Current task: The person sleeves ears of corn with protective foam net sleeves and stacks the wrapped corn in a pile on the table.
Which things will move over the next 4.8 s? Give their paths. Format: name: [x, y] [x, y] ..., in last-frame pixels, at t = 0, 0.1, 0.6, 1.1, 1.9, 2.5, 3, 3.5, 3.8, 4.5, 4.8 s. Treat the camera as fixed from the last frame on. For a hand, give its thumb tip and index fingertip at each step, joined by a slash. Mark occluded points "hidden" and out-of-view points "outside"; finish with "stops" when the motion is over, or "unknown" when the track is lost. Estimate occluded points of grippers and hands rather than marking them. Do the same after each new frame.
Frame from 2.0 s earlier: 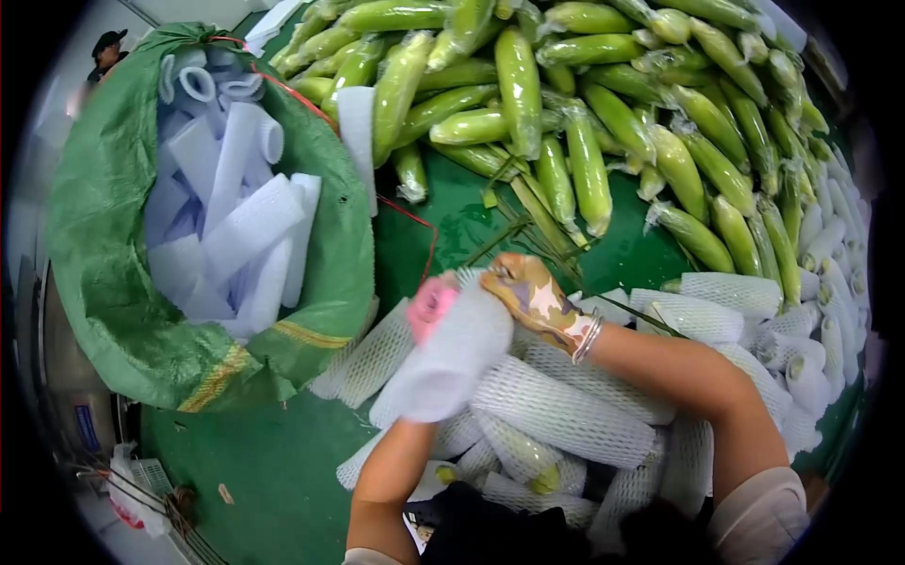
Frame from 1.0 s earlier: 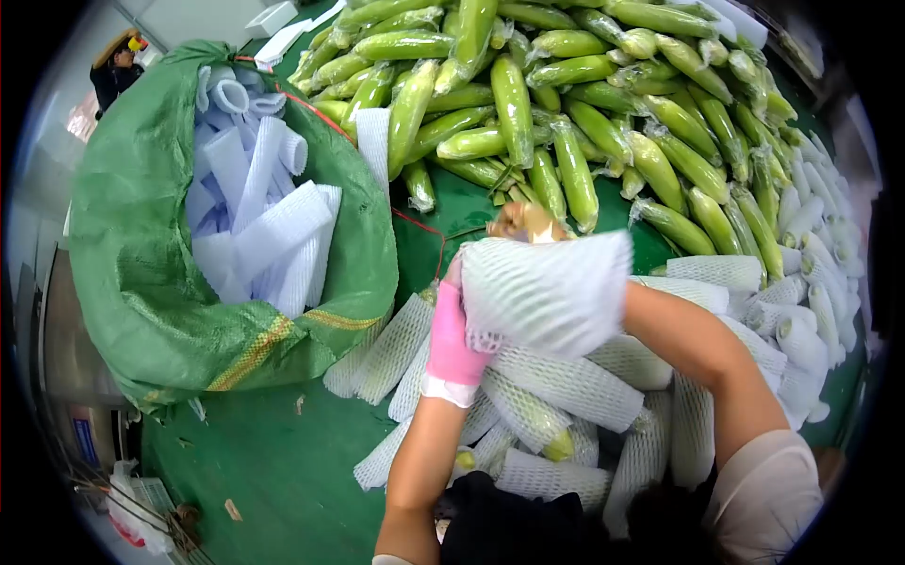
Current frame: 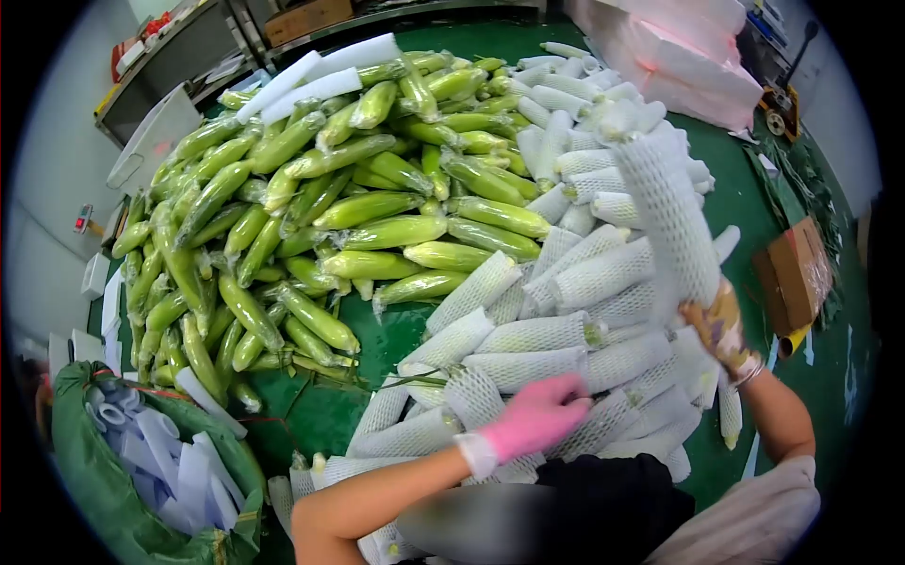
green woven sack: [153, 473] [153, 473] [153, 473] [147, 488] [110, 468] hidden hidden hidden hidden [93, 117] [91, 128]
left hand: [580, 404]/[578, 400] [538, 405]/[535, 399] outside [193, 548]/[182, 553] outside unknown
right hand: [679, 313]/[690, 274] [690, 286]/[701, 255] [517, 322]/[499, 271] [440, 502]/[409, 493] [300, 513]/[324, 488] unknown

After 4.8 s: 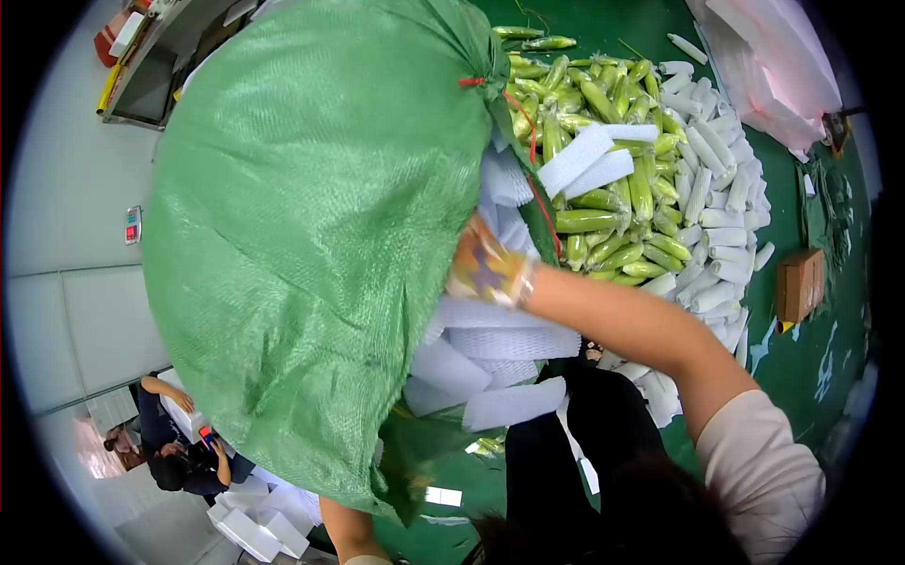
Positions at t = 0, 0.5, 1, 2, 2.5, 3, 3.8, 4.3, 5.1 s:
green woven sack: [332, 240] [358, 245] [357, 225] [335, 251] [348, 199] [335, 163] [387, 96] stops
bunch of white foam sleeves: [488, 360] [528, 253] [517, 239] [477, 194] [527, 265] [373, 318] [528, 255] [528, 264] [618, 316]
left hand: [296, 369]/[294, 365] [321, 288]/[320, 287] [605, 396]/[601, 375] [331, 239]/[320, 235] [504, 270]/[484, 257] [460, 252]/[436, 236] [496, 286]/[474, 266] [567, 370]/[551, 359] [635, 265]/[650, 247]
right hand: [423, 250]/[424, 198] [407, 194]/[407, 174] [510, 245]/[509, 238] [438, 160]/[435, 151] [541, 234]/[538, 218] [519, 230]/[516, 219] [560, 275]/[558, 260] [585, 292]/[586, 271] [629, 295]/[640, 285]

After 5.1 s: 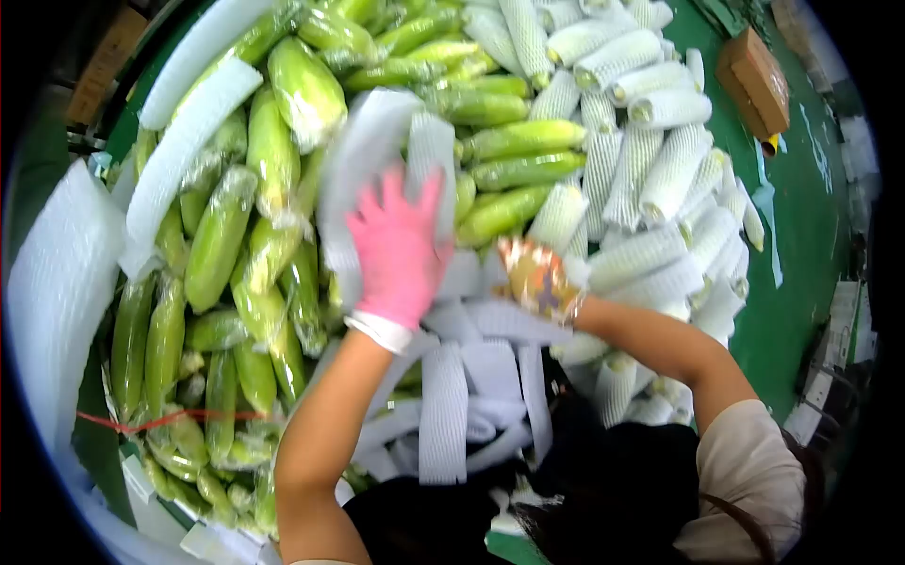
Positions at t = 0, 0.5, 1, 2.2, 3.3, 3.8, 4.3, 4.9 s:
bunch of white foam sleeves: [452, 395] [428, 431] [424, 416] stops
white foam net sleeve: hidden [537, 246] [557, 281] [484, 191] [627, 24] stops
ear of corn: hidden hidden hidden [483, 201] [620, 23] stops
white foam net sleeve: hidden hidden hidden [374, 339] [380, 349] [541, 132] [483, 183] [530, 164]
left hand: [435, 243]/[433, 179] [409, 468]/[421, 454] [529, 226]/[519, 210] [480, 202]/[485, 204] [449, 276]/[453, 255] [501, 149]/[499, 144] [513, 192]/[501, 179] [524, 172]/[519, 164]
right hand: [501, 285]/[511, 254] [605, 229]/[611, 202] [507, 220]/[504, 224] [490, 180]/[491, 180] [446, 280]/[437, 253] [565, 159]/[546, 152] [538, 196]/[535, 191] [549, 144]/[554, 148]

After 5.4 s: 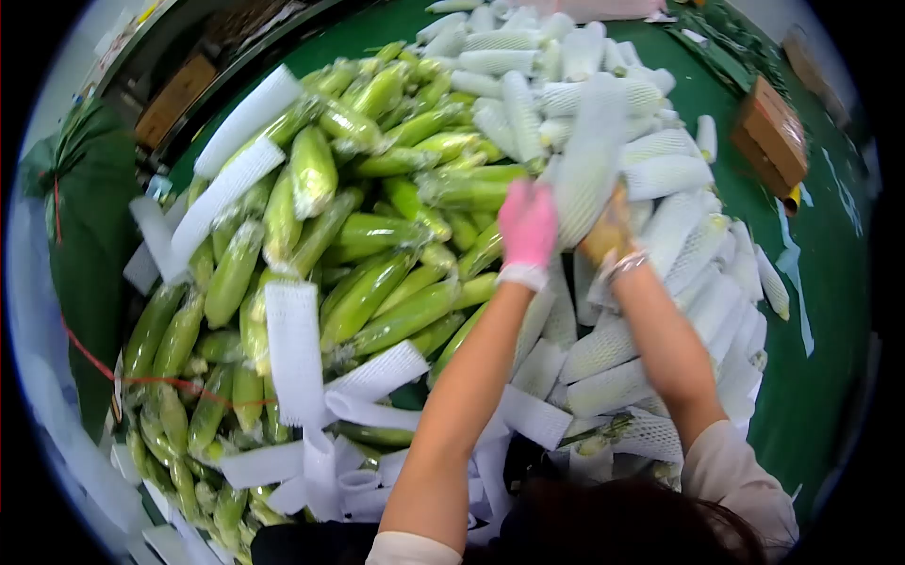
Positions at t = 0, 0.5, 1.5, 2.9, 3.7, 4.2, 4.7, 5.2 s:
white foam net sleeve: [379, 374] [367, 385] [538, 215] [503, 246] [614, 260] [626, 211] [643, 248] [656, 137]
ear of corn: hidden hidden hidden [510, 267] [620, 277] [636, 226] [650, 257] [656, 137]
left hand: [540, 183]/[535, 188] [489, 347]/[490, 347] [485, 236]/[486, 223] [489, 257]/[489, 260] [555, 245]/[530, 213] [524, 213]/[488, 170] [611, 272]/[585, 190] [386, 322]/[395, 302]
right hand: [616, 167]/[579, 158] [402, 369]/[413, 341] [541, 224]/[523, 220] [533, 243]/[534, 243] [631, 329]/[628, 299] [680, 292]/[679, 240] [703, 340]/[692, 281] [712, 172]/[703, 133]

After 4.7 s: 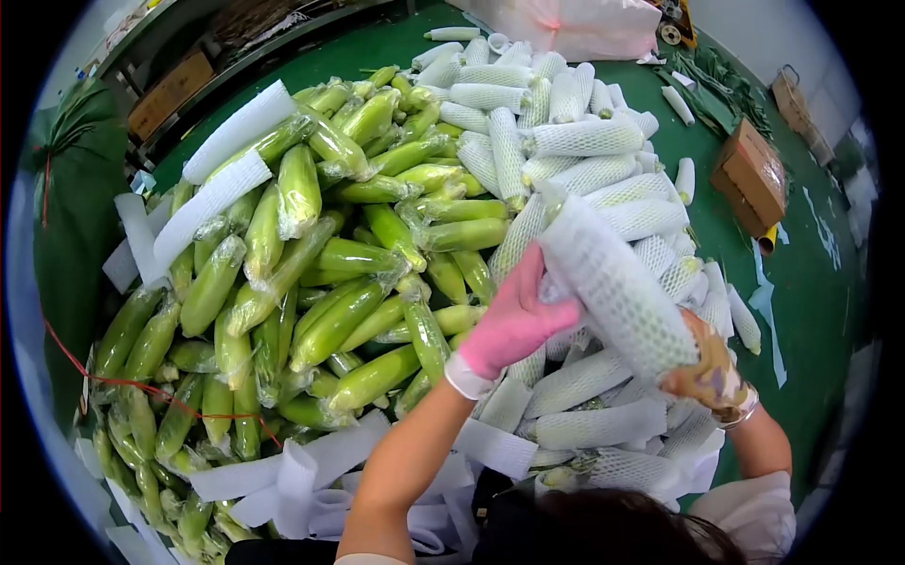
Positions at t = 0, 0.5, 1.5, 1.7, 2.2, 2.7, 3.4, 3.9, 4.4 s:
white foam net sleeve: [615, 290] [635, 180] [627, 167] [640, 172] stops
ear of corn: [622, 297] [635, 180] [627, 167] [640, 172] stops
white foam net sleeve: hidden [436, 360] [414, 421] [433, 445] [410, 445] [456, 366] [429, 353] [491, 313] [676, 341]
ear of corn: hidden hidden [374, 350] [374, 350] [374, 350] [374, 350] [413, 346] [499, 309] [686, 351]
left hand: [583, 315]/[563, 234] [361, 349]/[370, 330] [358, 390]/[366, 378] [397, 381]/[410, 375] [411, 386]/[423, 369] [422, 367]/[417, 359] [432, 353]/[443, 339] [484, 320]/[475, 318] [612, 339]/[602, 341]
right hand: [669, 379]/[661, 323] [688, 216]/[682, 178] [614, 217]/[618, 183] [419, 411]/[408, 369] [437, 397]/[428, 376] [494, 351]/[479, 349] [439, 311]/[450, 315] [513, 298]/[515, 295] [629, 361]/[601, 354]

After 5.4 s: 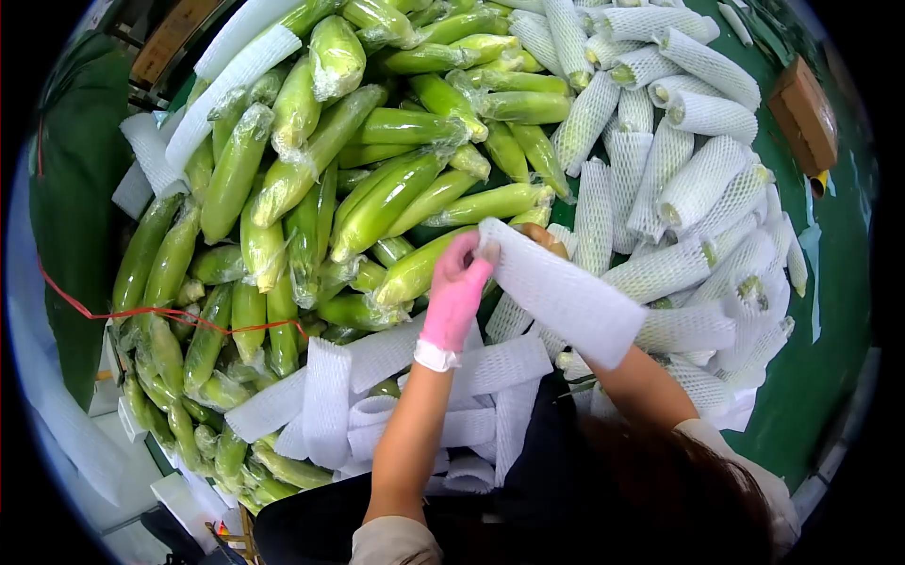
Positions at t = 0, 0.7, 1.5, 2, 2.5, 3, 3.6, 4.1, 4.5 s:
white foam net sleeve: [561, 290] [451, 282] [539, 203] [568, 250] [751, 234] stops
ear of corn: hidden [520, 242] [546, 211] [585, 245] [744, 237] stops
white foam net sleeve: hidden hidden hidden hidden [519, 368] [499, 358] [502, 294] [410, 300] [500, 206]
ear of corn: [421, 268] [421, 268] [421, 268] [421, 268] [421, 268] [421, 268] [421, 268] [421, 268] [496, 206]
left hand: [491, 247]/[496, 242] [488, 309]/[481, 298] [518, 204]/[531, 206] [537, 213]/[531, 235] [562, 197]/[557, 205] [517, 337]/[513, 317] [418, 259]/[426, 252] [406, 266]/[384, 271] [470, 206]/[472, 194]
right hand: [505, 247]/[505, 237] [503, 297]/[496, 298] [555, 195]/[554, 192] [574, 247]/[540, 242] [641, 275]/[615, 265] [518, 343]/[526, 312] [455, 228]/[448, 243] [430, 302]/[426, 287] [509, 171]/[510, 183]

